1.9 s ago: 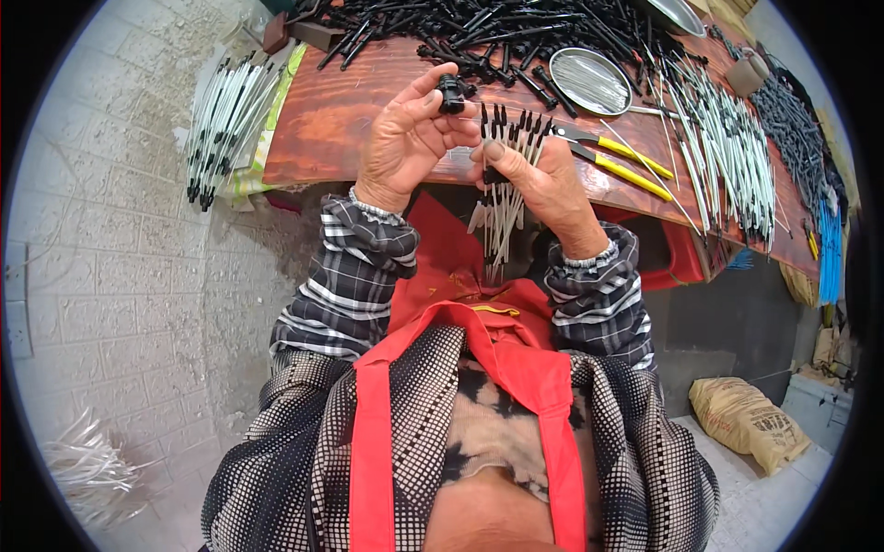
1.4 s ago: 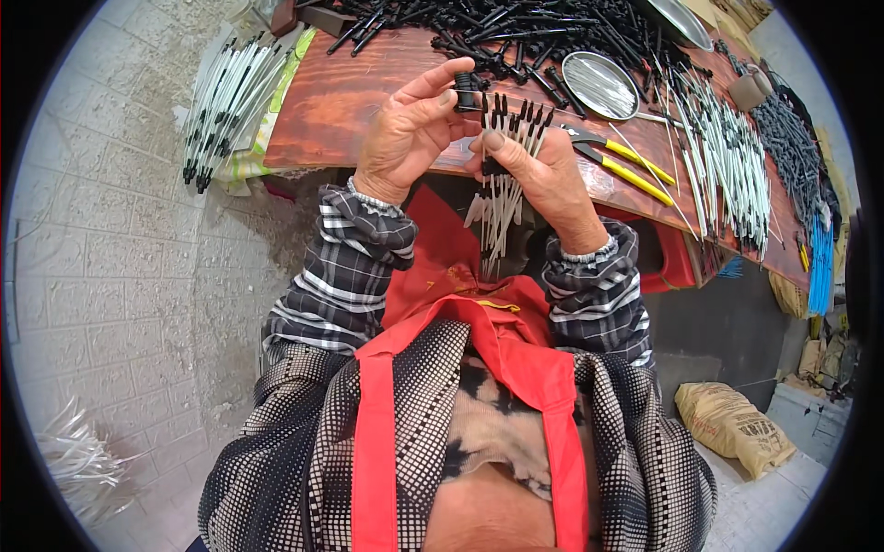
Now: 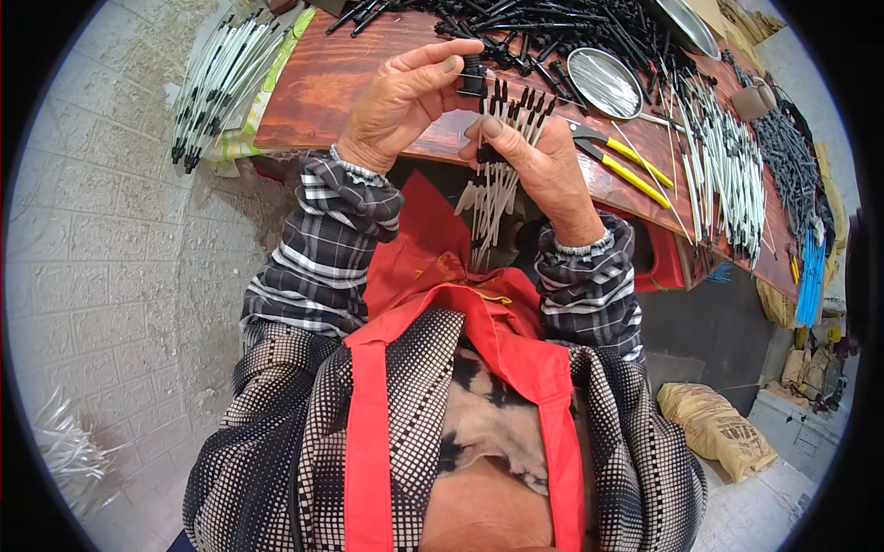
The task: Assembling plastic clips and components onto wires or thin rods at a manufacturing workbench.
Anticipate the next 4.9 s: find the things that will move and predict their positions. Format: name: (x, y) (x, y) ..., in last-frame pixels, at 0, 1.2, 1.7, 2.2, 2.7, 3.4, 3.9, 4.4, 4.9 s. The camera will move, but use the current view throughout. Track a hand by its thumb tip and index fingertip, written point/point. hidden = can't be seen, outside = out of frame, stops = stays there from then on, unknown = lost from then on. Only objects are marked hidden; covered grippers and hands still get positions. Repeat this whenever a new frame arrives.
black plastic hub: (471, 76) (477, 74) (481, 79) (481, 82) (480, 78) (476, 91) (443, 97) (447, 101) (456, 94)
bundle of white rods with black clips: (499, 172) (500, 170) (499, 178) (497, 180) (499, 176) (493, 180) (472, 183) (467, 186) (472, 180)
left hand: (451, 58)/(478, 45) (491, 94)/(493, 53) (491, 90)/(489, 58) (479, 89)/(479, 65) (473, 90)/(471, 67) (457, 92)/(470, 74) (419, 100)/(437, 77) (428, 97)/(442, 81) (435, 95)/(444, 75)
right hand: (485, 125)/(472, 138) (483, 127)/(475, 146) (479, 131)/(472, 145) (477, 131)/(468, 133) (482, 124)/(477, 139) (472, 134)/(471, 151) (465, 140)/(459, 152) (467, 136)/(470, 132) (468, 126)/(477, 136)

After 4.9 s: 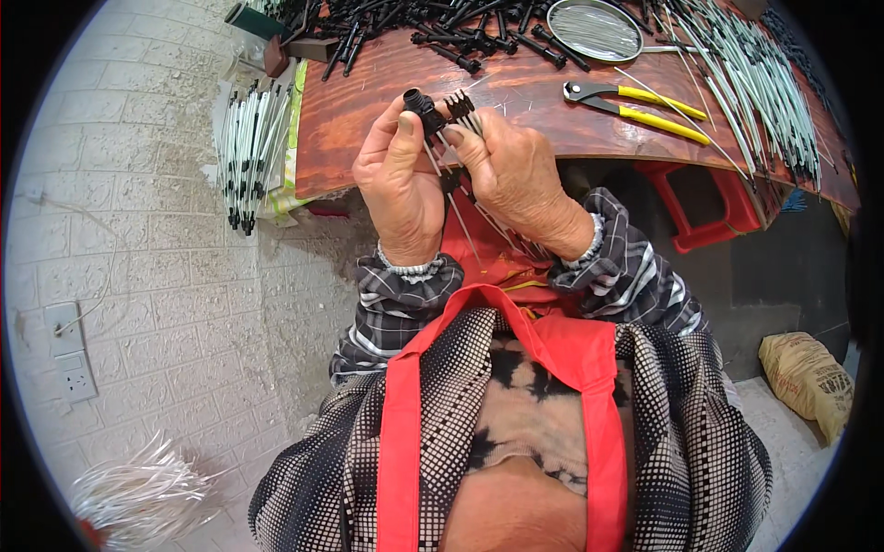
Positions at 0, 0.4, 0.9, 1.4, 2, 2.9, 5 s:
black plastic hub: (421, 109) (425, 112) (423, 122) (418, 125) (413, 137) (448, 73) (441, 74)
bundle of white rods with black clips: (472, 184) (474, 188) (476, 193) (476, 192) (470, 195) (489, 161) (489, 170)
left hand: (400, 120)/(405, 95) (401, 118)/(409, 93) (394, 127)/(424, 101) (384, 130)/(417, 105) (377, 140)/(412, 110) (425, 78)/(425, 58) (431, 85)/(426, 65)
right hand: (450, 133)/(468, 137) (450, 136)/(469, 141) (450, 150)/(461, 162) (444, 152)/(453, 166) (442, 156)/(456, 175) (464, 102)/(471, 127) (467, 108)/(482, 120)

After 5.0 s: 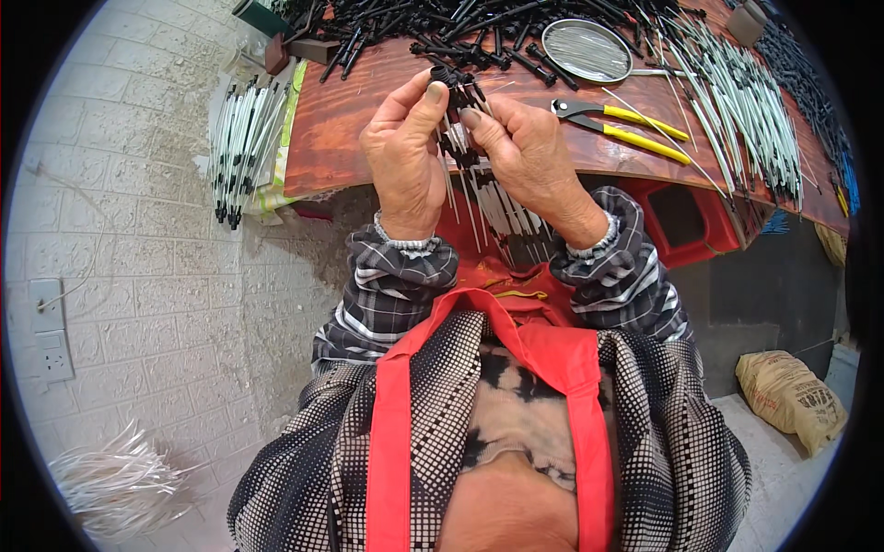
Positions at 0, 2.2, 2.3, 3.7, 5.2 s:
black plastic hub: (446, 81) (411, 89) (411, 87) (416, 87) (409, 98)
bundle of white rods with black clips: (483, 177) (465, 176) (464, 173) (459, 172) (466, 186)
left hand: (436, 91)/(432, 72) (395, 98)/(399, 80) (398, 97)/(403, 79) (414, 96)/(419, 79) (400, 99)/(421, 80)
right hand: (467, 116)/(479, 129) (452, 127)/(459, 143) (452, 129)/(459, 143) (454, 130)/(464, 133) (448, 133)/(462, 144)

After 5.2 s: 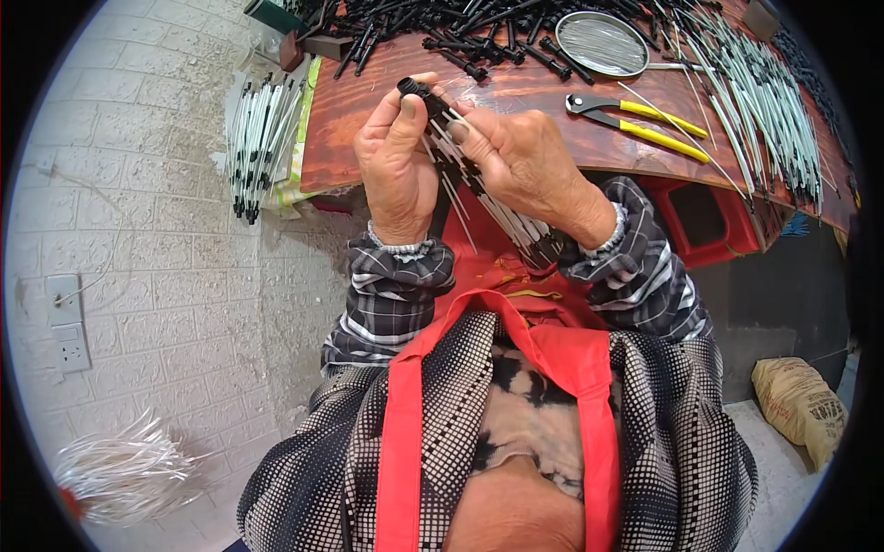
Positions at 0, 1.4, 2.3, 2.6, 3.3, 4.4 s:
black plastic hub: (416, 94) (422, 96) (415, 97) (419, 95) (426, 112) (444, 185)
bundle of white rods with black clips: (477, 182) (457, 167) (456, 166) (458, 164) (476, 184) (478, 230)
left hand: (407, 95)/(428, 76) (413, 98)/(444, 86) (405, 99)/(430, 87) (403, 98)/(431, 84) (415, 114)/(446, 98) (412, 193)/(495, 154)
right hand: (458, 128)/(473, 139) (453, 142)/(470, 153) (462, 138)/(466, 136) (467, 131)/(473, 135) (475, 153)/(481, 146) (475, 217)/(460, 176)

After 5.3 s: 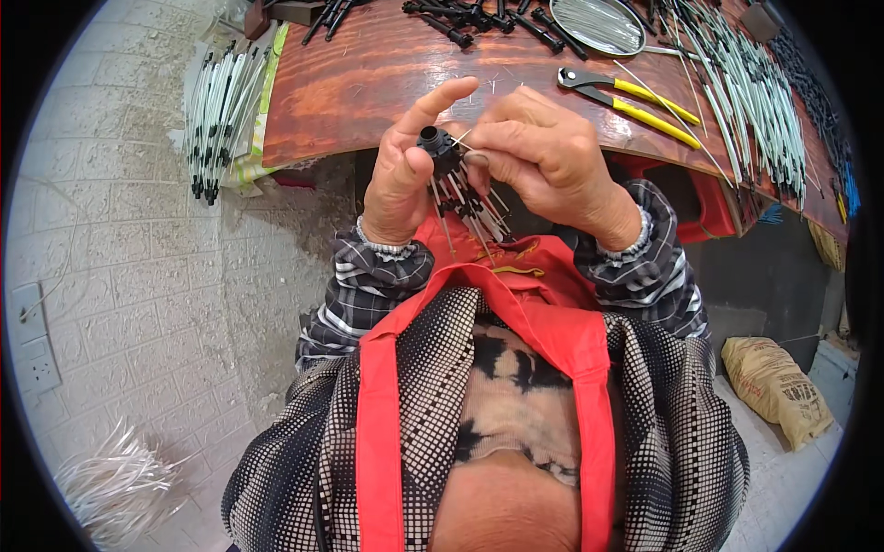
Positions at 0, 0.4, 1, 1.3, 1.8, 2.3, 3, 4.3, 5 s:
black plastic hub: (437, 145) (448, 135) (451, 136) (465, 144) (415, 152) (409, 145) (407, 140) (415, 133) (426, 139)
bundle of white rods with black clips: (464, 199) (473, 191) (478, 195) (491, 200) (461, 200) (472, 193) (477, 199) (452, 191) (459, 197)
yellow-handled pliers: (622, 97) (622, 97) (622, 97) (622, 97) (622, 97) (622, 97) (622, 97) (558, 130) (566, 123)
single thin white rod: (681, 117) (681, 117) (681, 117) (681, 117) (686, 105) (689, 95) (715, 96) hidden hidden
left hand: (417, 161)/(473, 84) (432, 141)/(475, 77) (436, 143)/(490, 83) (445, 158)/(499, 92) (382, 154)/(450, 90) (383, 146)/(447, 94) (366, 134)/(446, 91) (366, 124)/(453, 91) (383, 133)/(461, 92)
right hand: (480, 162)/(478, 140) (489, 151)/(496, 143) (503, 142)/(503, 136) (540, 138)/(535, 131) (622, 109)/(625, 66) (673, 122)/(675, 100) (723, 122)/(724, 112) (599, 146)/(571, 100) (608, 128)/(586, 75)

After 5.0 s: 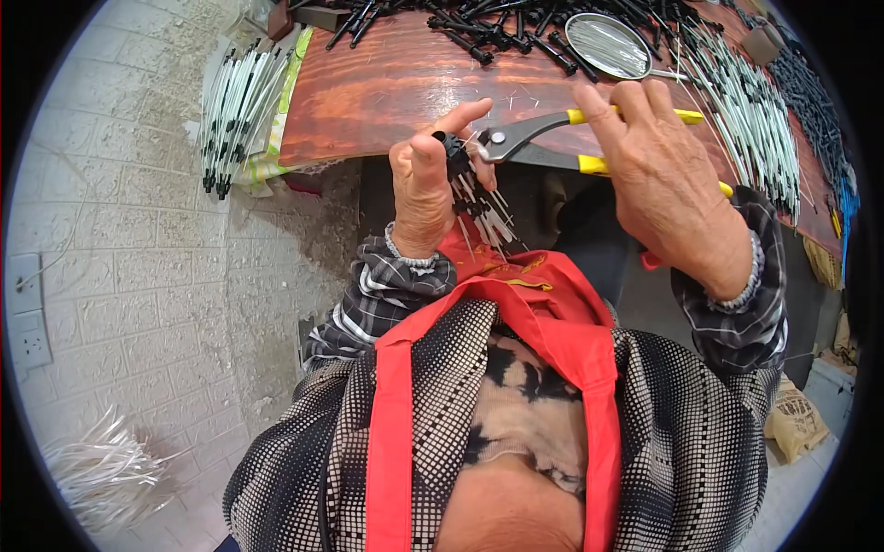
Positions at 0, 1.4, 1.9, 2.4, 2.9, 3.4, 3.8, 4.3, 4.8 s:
black plastic hub: (450, 149) (434, 136) (441, 142) (449, 146) (456, 152) (472, 178) (478, 168) (467, 183) (438, 163)
bundle of white rods with black clips: (478, 207) (471, 198) (473, 205) (477, 207) (477, 211) (489, 239) (493, 230) (481, 241) (469, 221)
yellow-handled pliers: (581, 142) (587, 137) (574, 134) (572, 132) (580, 143) (589, 193) (609, 143) (597, 178) (563, 143)
left hand: (413, 138)/(483, 107) (396, 121)/(456, 77) (406, 132)/(476, 100) (418, 137)/(487, 105) (433, 152)/(498, 119) (519, 212)/(518, 151) (533, 202)/(522, 132) (514, 219)/(509, 137) (499, 194)/(489, 140)
right hand: (620, 148)/(603, 98) (617, 151)/(581, 105) (619, 142)/(578, 95) (620, 143)/(578, 95) (616, 145)/(591, 106) (630, 257)/(584, 208) (649, 166)/(596, 86) (626, 212)/(572, 162) (584, 164)/(570, 102)

